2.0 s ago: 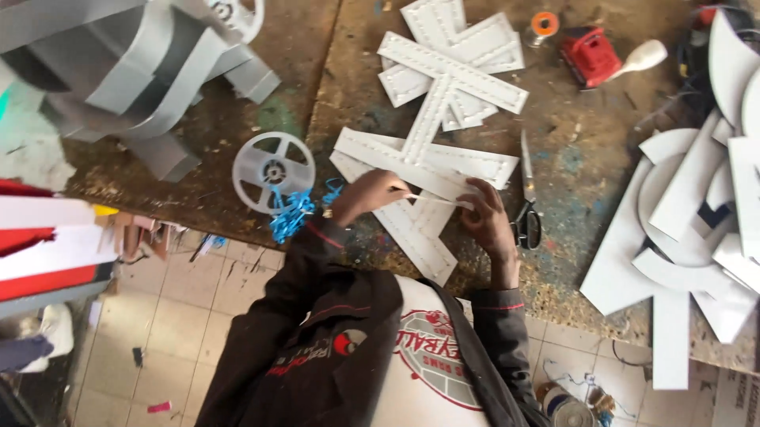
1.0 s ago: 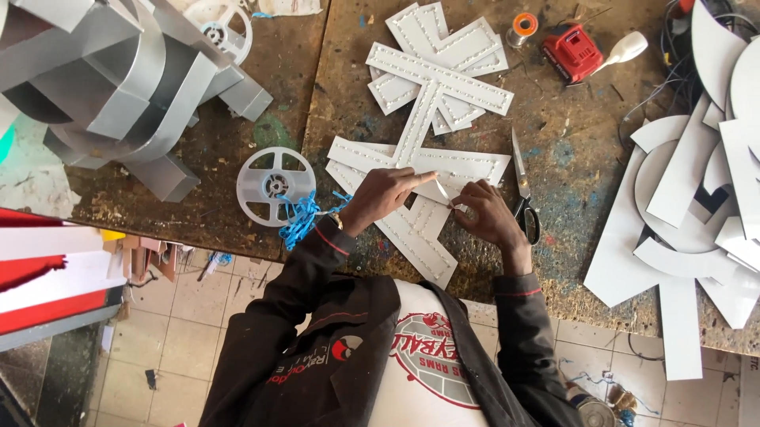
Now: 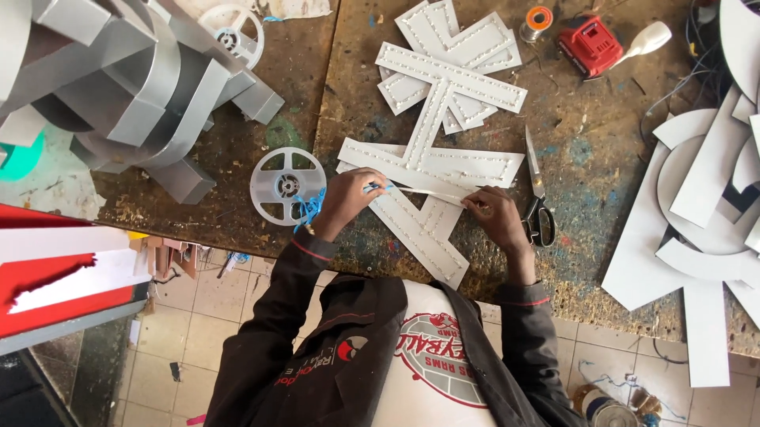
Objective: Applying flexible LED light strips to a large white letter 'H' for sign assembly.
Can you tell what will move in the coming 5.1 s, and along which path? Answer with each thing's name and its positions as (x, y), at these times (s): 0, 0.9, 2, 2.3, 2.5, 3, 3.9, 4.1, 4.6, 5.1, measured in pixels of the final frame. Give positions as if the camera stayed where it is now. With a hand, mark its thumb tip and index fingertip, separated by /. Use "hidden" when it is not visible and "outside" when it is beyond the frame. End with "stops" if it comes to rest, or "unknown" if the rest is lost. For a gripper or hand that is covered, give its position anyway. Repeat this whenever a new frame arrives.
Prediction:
white flexible LED strip: (425, 192) (451, 201) (470, 206) (470, 204) (476, 202) (469, 204) (454, 202) (453, 202) (463, 205) (470, 208)
left hand: (385, 192)/(386, 187) (431, 209)/(436, 197) (464, 199)/(461, 199) (461, 196)/(461, 198) (469, 202)/(469, 202) (466, 208)/(464, 209) (436, 204)/(443, 195) (432, 200)/(434, 205) (447, 207)/(448, 204) (475, 205)/(469, 211)
right hand: (463, 204)/(464, 202) (477, 200)/(474, 182) (463, 213)/(471, 205) (470, 214)/(472, 202) (484, 211)/(474, 206) (474, 209)/(469, 205) (473, 208)/(473, 200) (473, 209)/(473, 203) (471, 213)/(477, 201) (465, 210)/(476, 208)

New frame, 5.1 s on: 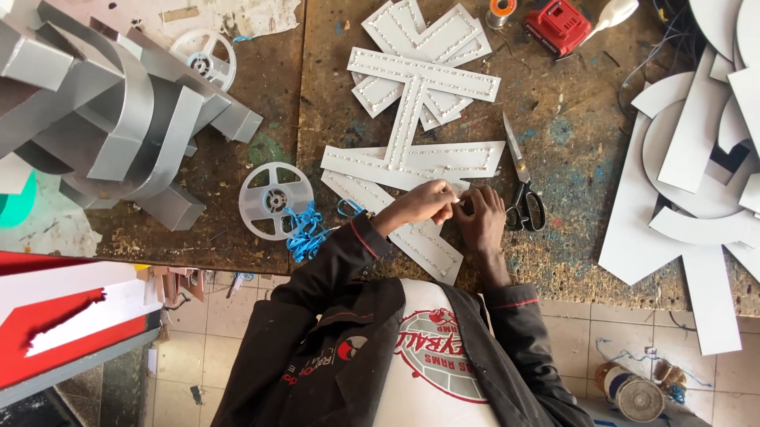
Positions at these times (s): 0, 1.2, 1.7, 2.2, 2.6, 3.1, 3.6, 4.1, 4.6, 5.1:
white flexible LED strip: (456, 199) (433, 197) (420, 193) (414, 189) (409, 194) (422, 200) (427, 191) (436, 173) (424, 170) (416, 181)
tangle of blue backing tape: (305, 231) (305, 231) (307, 209) (314, 201) (310, 210) (319, 199) (319, 199) (319, 199) (315, 188) (299, 196)
left hand: (459, 196)/(455, 202) (412, 203)/(410, 210) (353, 195)/(353, 197) (293, 176)/(314, 166) (63, 220)/(89, 214) (389, 215)/(397, 210) (401, 199)/(408, 196) (413, 156)/(420, 146) (377, 135)/(391, 130) (368, 175)/(364, 174)

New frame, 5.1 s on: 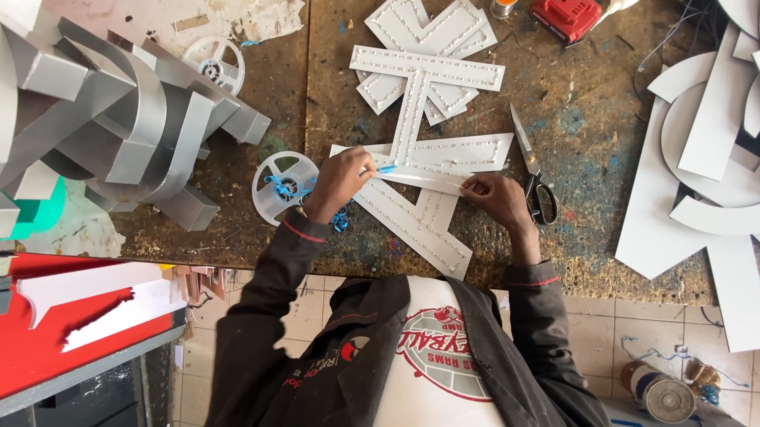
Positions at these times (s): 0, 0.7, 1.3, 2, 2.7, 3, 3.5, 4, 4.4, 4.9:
white flexible LED strip: (422, 178) (422, 174) (436, 179) (437, 179) (421, 173) (414, 182) (411, 184) (423, 190) stops
tangle of blue backing tape: (303, 197) (319, 200) stops
left hand: (373, 174)/(369, 173) (367, 163)/(382, 149) (402, 173)/(406, 177) (405, 173)/(409, 176) (411, 174)/(417, 173) (399, 179)/(401, 173) (390, 184)/(402, 172) (412, 185)/(409, 197) (414, 200)/(421, 187) (406, 179)/(408, 179)
right hand: (460, 195)/(464, 189) (455, 198)/(462, 190) (460, 199)/(467, 184) (462, 189)/(505, 158) (426, 186)/(427, 167) (417, 190)/(430, 180) (421, 190)/(419, 185) (429, 192)/(427, 200) (441, 193)/(438, 201) (435, 195)/(434, 201)

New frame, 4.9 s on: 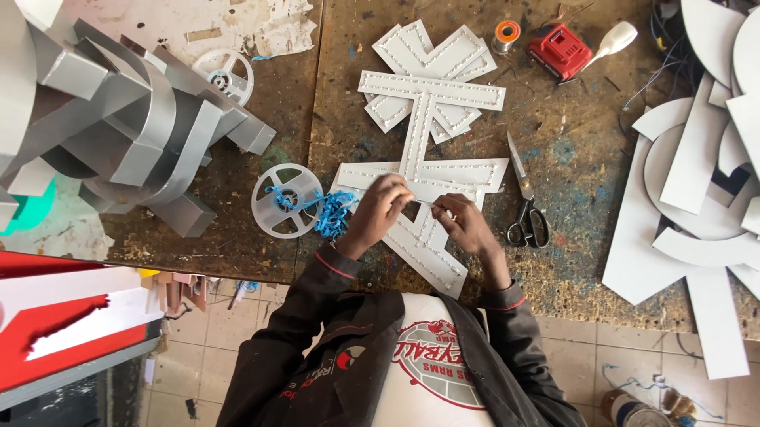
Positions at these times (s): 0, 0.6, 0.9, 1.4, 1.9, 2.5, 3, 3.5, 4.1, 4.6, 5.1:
white flexible LED strip: (424, 203) (414, 190) (408, 200) (439, 213) (441, 204) (443, 191) (439, 202) (418, 205) (409, 204) (410, 197) (408, 191)
tangle of blue backing tape: (332, 213) (322, 206) (324, 197) (326, 208) stops
left hand: (410, 197)/(410, 196) (217, 194)/(223, 193) (254, 190)/(258, 173) (442, 199)/(426, 221) (418, 207)/(420, 215) (416, 187)/(423, 184) (413, 193)/(414, 195) (374, 206)/(372, 210) (358, 196)/(356, 212) (348, 180)/(360, 179) (344, 175)/(358, 172)
right hand: (437, 214)/(435, 219) (453, 193)/(444, 201) (430, 207)/(426, 211) (420, 215)/(439, 209) (468, 203)/(471, 193) (465, 204)/(464, 200) (464, 211)/(463, 207) stops

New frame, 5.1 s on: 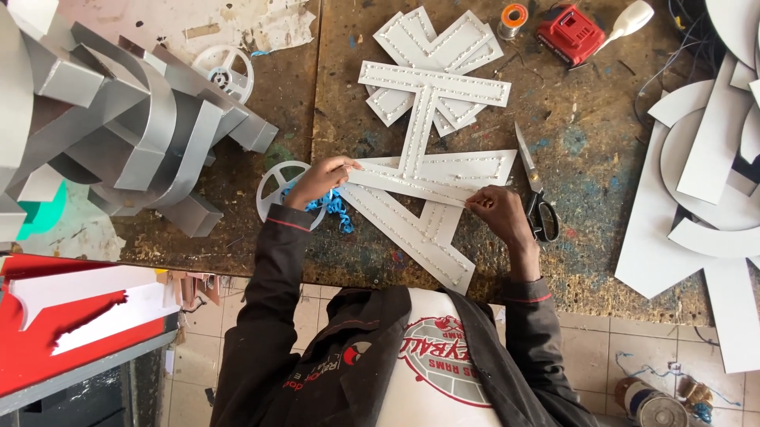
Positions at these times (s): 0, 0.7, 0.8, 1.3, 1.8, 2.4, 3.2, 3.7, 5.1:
left hand: (345, 171)/(359, 167) (337, 191)/(342, 194) (338, 191)/(340, 193) (339, 169)/(351, 168) (343, 172)/(351, 168) (336, 174)/(340, 171) stops

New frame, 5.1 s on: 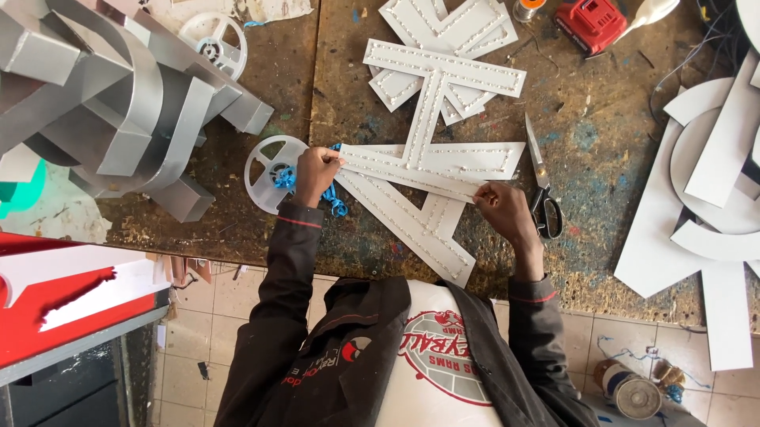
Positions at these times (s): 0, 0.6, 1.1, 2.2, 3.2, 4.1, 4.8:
white letter H panel: (424, 120) (424, 120) (424, 120) (429, 123) (436, 130) stops
white flexible LED strip: (408, 183) (408, 182) (411, 179) (408, 180) (412, 197) (421, 191) (432, 189)
left hand: (339, 160)/(337, 154) (339, 161)/(337, 156) (341, 161)/(340, 155) (348, 177)/(344, 172) (371, 211)/(367, 211) (371, 206)/(372, 218) (372, 207)/(376, 208)
right hand: (475, 203)/(476, 198) (478, 200)/(479, 193) (481, 203)/(480, 199) (392, 225)/(416, 181) (433, 200)/(428, 190) (383, 202)/(385, 200) (384, 201)/(386, 199)

